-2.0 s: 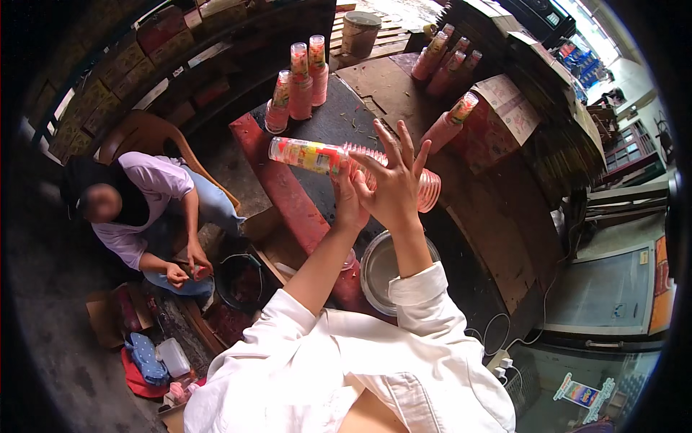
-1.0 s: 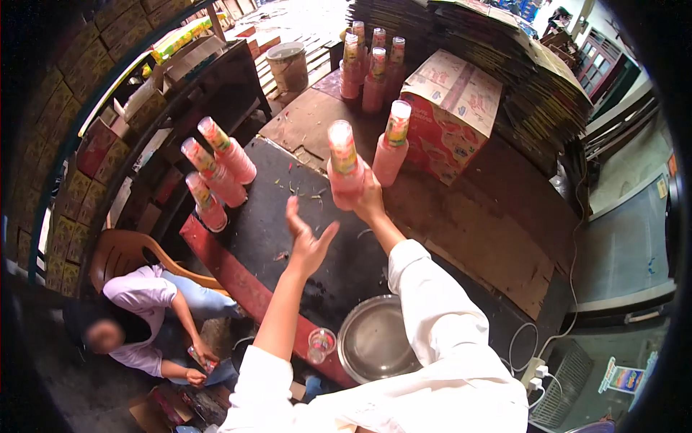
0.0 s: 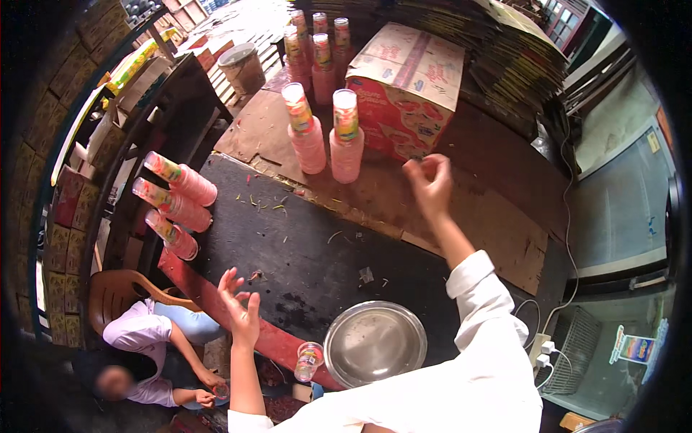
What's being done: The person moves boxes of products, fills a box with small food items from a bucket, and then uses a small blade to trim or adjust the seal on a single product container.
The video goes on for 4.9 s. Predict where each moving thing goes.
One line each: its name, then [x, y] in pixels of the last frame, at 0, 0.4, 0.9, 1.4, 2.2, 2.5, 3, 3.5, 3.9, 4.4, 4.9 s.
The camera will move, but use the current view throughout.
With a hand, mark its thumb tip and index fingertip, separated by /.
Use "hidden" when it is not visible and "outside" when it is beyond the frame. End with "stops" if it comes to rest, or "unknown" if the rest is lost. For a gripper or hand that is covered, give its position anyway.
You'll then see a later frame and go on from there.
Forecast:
Asam Jawa cardboard box with red tape: [404, 90] [402, 90] [396, 90] [423, 99] [429, 122] [438, 131] [435, 156] [451, 216] [475, 280] [273, 345] [220, 381]
left hand: [258, 293]/[230, 271] [307, 280]/[281, 254] [313, 288]/[290, 263] [349, 255]/[339, 233] [363, 145]/[379, 142] [383, 170]/[396, 161] [368, 171]/[382, 182] [369, 237]/[383, 240] [339, 338]/[373, 325] [206, 423]/[224, 407] outside
right hand: [408, 166]/[426, 155] [444, 101]/[419, 110] [428, 103]/[428, 119] [470, 133]/[459, 138] [479, 156]/[462, 157] [496, 162]/[479, 161] [491, 199]/[477, 195] [476, 248]/[464, 244] [487, 267]/[473, 259] [381, 336]/[375, 322] [321, 361]/[321, 352]

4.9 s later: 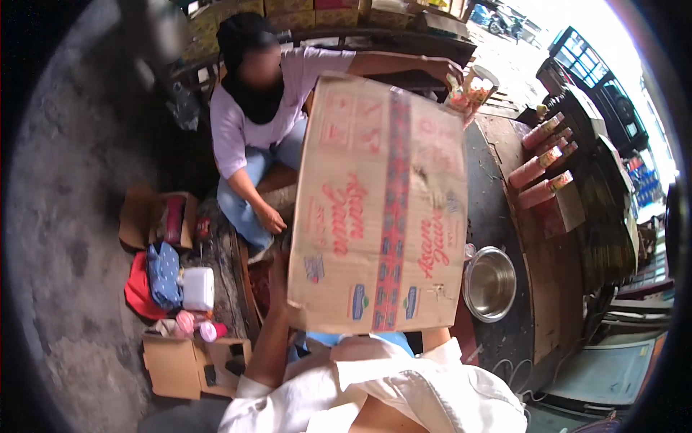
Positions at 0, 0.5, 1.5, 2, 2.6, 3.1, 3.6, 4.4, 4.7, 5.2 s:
Asam Jawa cardboard box with red tape: [378, 206] [343, 227] [359, 264] [360, 264] [359, 268] [366, 276] [367, 280] [370, 250] [368, 249] [368, 258]
left hand: [277, 251]/[305, 249] [279, 272]/[297, 270] [308, 288]/[319, 284] [309, 291]/[318, 286] [312, 291]/[320, 287] [321, 292]/[329, 291] [325, 290]/[334, 295] [334, 264]/[338, 264] [339, 267]/[345, 266] [342, 276]/[349, 274]
right hand: [442, 273]/[434, 271] [410, 292]/[405, 292] [399, 298]/[397, 297] [401, 297]/[399, 296] [400, 297]/[399, 296] [401, 300]/[399, 300] [399, 299]/[397, 299] [411, 262]/[409, 262] [406, 260]/[404, 260] [374, 287]/[373, 288]

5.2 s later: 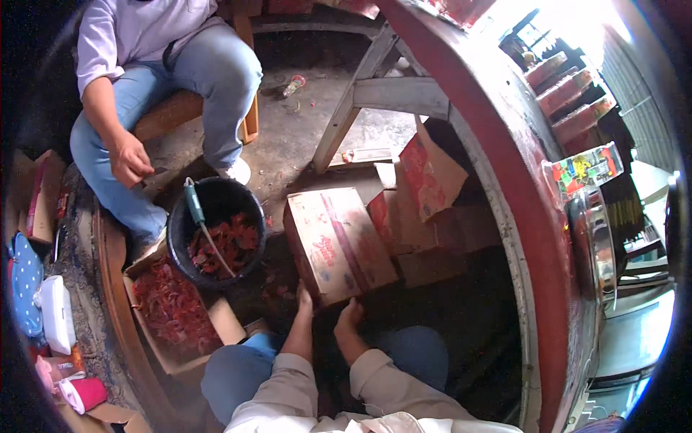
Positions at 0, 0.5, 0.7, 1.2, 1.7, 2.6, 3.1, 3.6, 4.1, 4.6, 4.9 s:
small metal blade: hidden hidden hidden [591, 409] [591, 409] [579, 374] [572, 377] [414, 272] [349, 208] [341, 204] [339, 206]
left hand: [297, 278]/[309, 274] [295, 269]/[306, 273] [294, 246]/[287, 255] [229, 243]/[215, 226] [303, 301]/[292, 282] [292, 312]/[279, 288] [294, 318]/[280, 293] [295, 325]/[281, 303] [321, 318]/[307, 299] stops
right hand: [354, 291]/[352, 293] [352, 301]/[353, 288] [362, 298]/[367, 286] [342, 346]/[360, 328] [581, 414]/[583, 412] [580, 378]/[580, 381] [578, 362]/[582, 358] [417, 278]/[418, 260] [354, 215]/[351, 206] [345, 211]/[340, 202] [343, 212]/[338, 204]

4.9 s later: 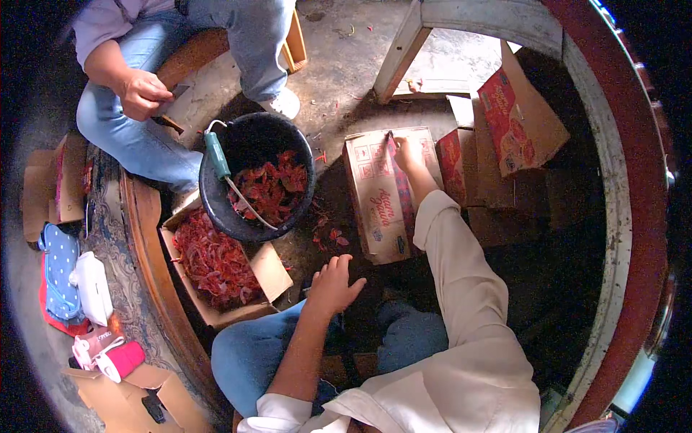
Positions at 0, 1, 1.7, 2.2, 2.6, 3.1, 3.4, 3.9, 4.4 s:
small metal blade: [394, 141] [401, 214] [427, 254] [427, 261] [416, 259] [417, 260] [413, 257] [413, 261] [399, 262]
left hand: [362, 281]/[348, 258] [363, 275]/[347, 253] [376, 267]/[359, 248] [370, 253]/[376, 252] [365, 248]/[376, 246] [364, 246]/[377, 244] [359, 247]/[371, 248] [363, 246]/[376, 251] [359, 244]/[369, 257]
right hand: [398, 148]/[393, 138] [405, 224]/[401, 212] [429, 265]/[428, 251] [422, 270]/[429, 258] [414, 267]/[419, 257] [413, 266]/[418, 256] [407, 266]/[412, 255] [409, 269]/[415, 259] [397, 272]/[400, 263]

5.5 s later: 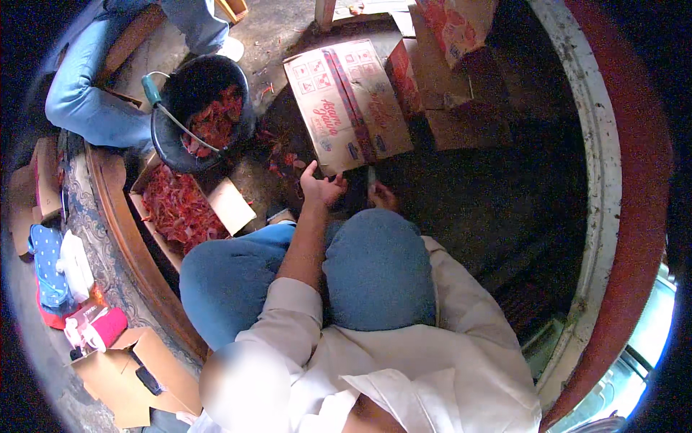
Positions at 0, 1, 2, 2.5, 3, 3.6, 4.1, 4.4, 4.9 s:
Asam Jawa cardboard box with red tape: [347, 107] [354, 104] [355, 107] [356, 111] [356, 111] [353, 105] [355, 102] [365, 100] [349, 104]
small metal blade: [371, 180] [373, 181] hidden hidden hidden hidden [477, 103] [415, 50] [457, 49]
left hand: [313, 159]/[329, 173] [321, 156]/[336, 159] [349, 174]/[353, 171] [353, 182]/[354, 180] [351, 180]/[353, 177] [340, 164]/[350, 155] [304, 180]/[314, 169] [351, 167]/[350, 153] [303, 142]/[311, 124]
right hand: [367, 192]/[372, 181] [370, 193]/[376, 182] [356, 38]/[345, 42] [356, 43]/[345, 45] [364, 42]/[357, 44] [391, 45]/[380, 38] [475, 126]/[485, 108] [404, 76]/[420, 58] [442, 76]/[457, 58]

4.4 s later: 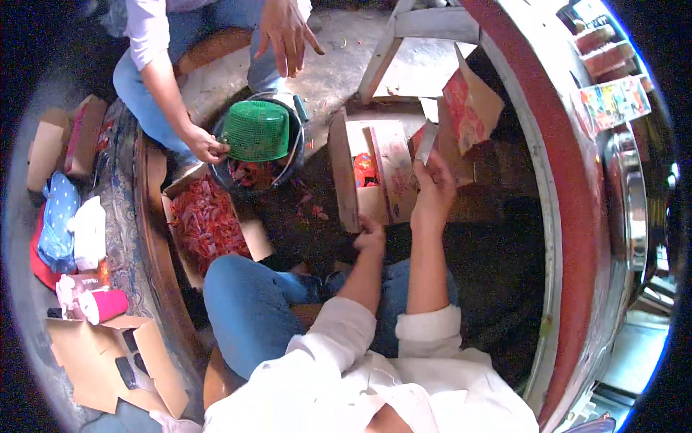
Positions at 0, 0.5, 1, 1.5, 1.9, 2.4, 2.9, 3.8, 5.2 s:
Asam Jawa cardboard box with red tape: [374, 172] [364, 174] stops
small metal blade: [426, 144] [453, 145] [450, 151] [439, 152] [440, 150] [470, 164] [468, 164] [424, 165] [593, 307]
left hand: [356, 227]/[356, 215] [322, 200]/[331, 186] [341, 201]/[314, 186] [342, 194]/[313, 179] [334, 191]/[321, 204] [340, 192]/[324, 186] [398, 194]/[390, 178] [373, 209]/[381, 190] [327, 231]/[315, 204]
right hand: [417, 161]/[428, 149] [441, 163]/[452, 151] [440, 167]/[452, 157] [430, 170]/[439, 158] [431, 169]/[441, 157] [460, 180]/[469, 170] [461, 180]/[469, 169] [423, 179]/[432, 166] [598, 323]/[615, 311]

